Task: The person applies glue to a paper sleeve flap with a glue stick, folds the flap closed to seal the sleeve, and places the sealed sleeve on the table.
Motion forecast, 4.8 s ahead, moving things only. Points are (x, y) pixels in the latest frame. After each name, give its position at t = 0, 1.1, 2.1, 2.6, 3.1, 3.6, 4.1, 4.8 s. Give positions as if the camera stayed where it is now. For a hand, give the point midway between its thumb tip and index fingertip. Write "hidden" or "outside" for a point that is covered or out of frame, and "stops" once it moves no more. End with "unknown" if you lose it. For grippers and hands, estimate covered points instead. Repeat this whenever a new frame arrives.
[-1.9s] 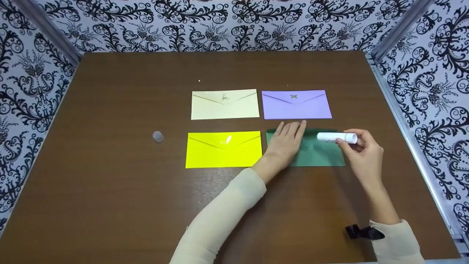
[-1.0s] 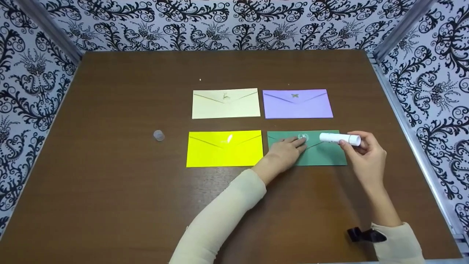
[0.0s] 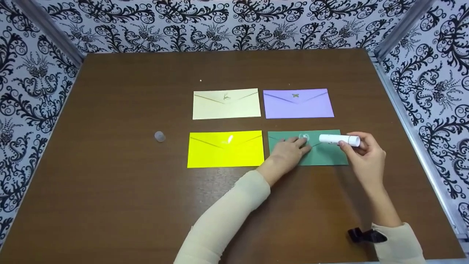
white glue stick: (339, 139) (339, 140) (337, 138) (329, 132) (313, 126) (292, 126) (275, 130) (266, 130)
left hand: (306, 152) (302, 152) (300, 148) (288, 141) (283, 138) (281, 137) (270, 130) (263, 126)
right hand: (346, 141) (347, 142) (344, 140) (337, 134) (320, 128) (298, 129) (282, 135) (280, 137)

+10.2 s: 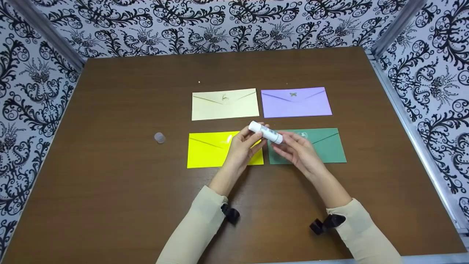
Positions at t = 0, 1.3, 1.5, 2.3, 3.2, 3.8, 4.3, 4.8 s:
left hand: (264, 130) (264, 132) (265, 132) (263, 132) (250, 128) (201, 128) (172, 135) (164, 138)

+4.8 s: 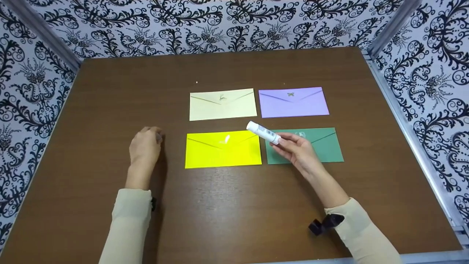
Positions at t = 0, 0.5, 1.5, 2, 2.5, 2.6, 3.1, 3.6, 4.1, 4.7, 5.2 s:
white glue stick: (263, 133) (263, 133) (259, 134) (253, 137) (254, 139) (253, 140) (253, 141) (255, 142) (255, 144) (256, 146) (260, 152)
translucent glue stick cap: (160, 137) (167, 135) (209, 127) (231, 131) (234, 133) (234, 134) (238, 137) (241, 138) (241, 140) (246, 140) (254, 141)
left hand: (161, 138) (167, 135) (208, 126) (229, 131) (232, 133) (233, 134) (237, 137) (238, 138) (239, 140) (244, 139) (253, 143)
right hand: (278, 139) (278, 140) (274, 140) (269, 142) (268, 144) (268, 144) (268, 144) (270, 144) (270, 146) (264, 151) (262, 154)

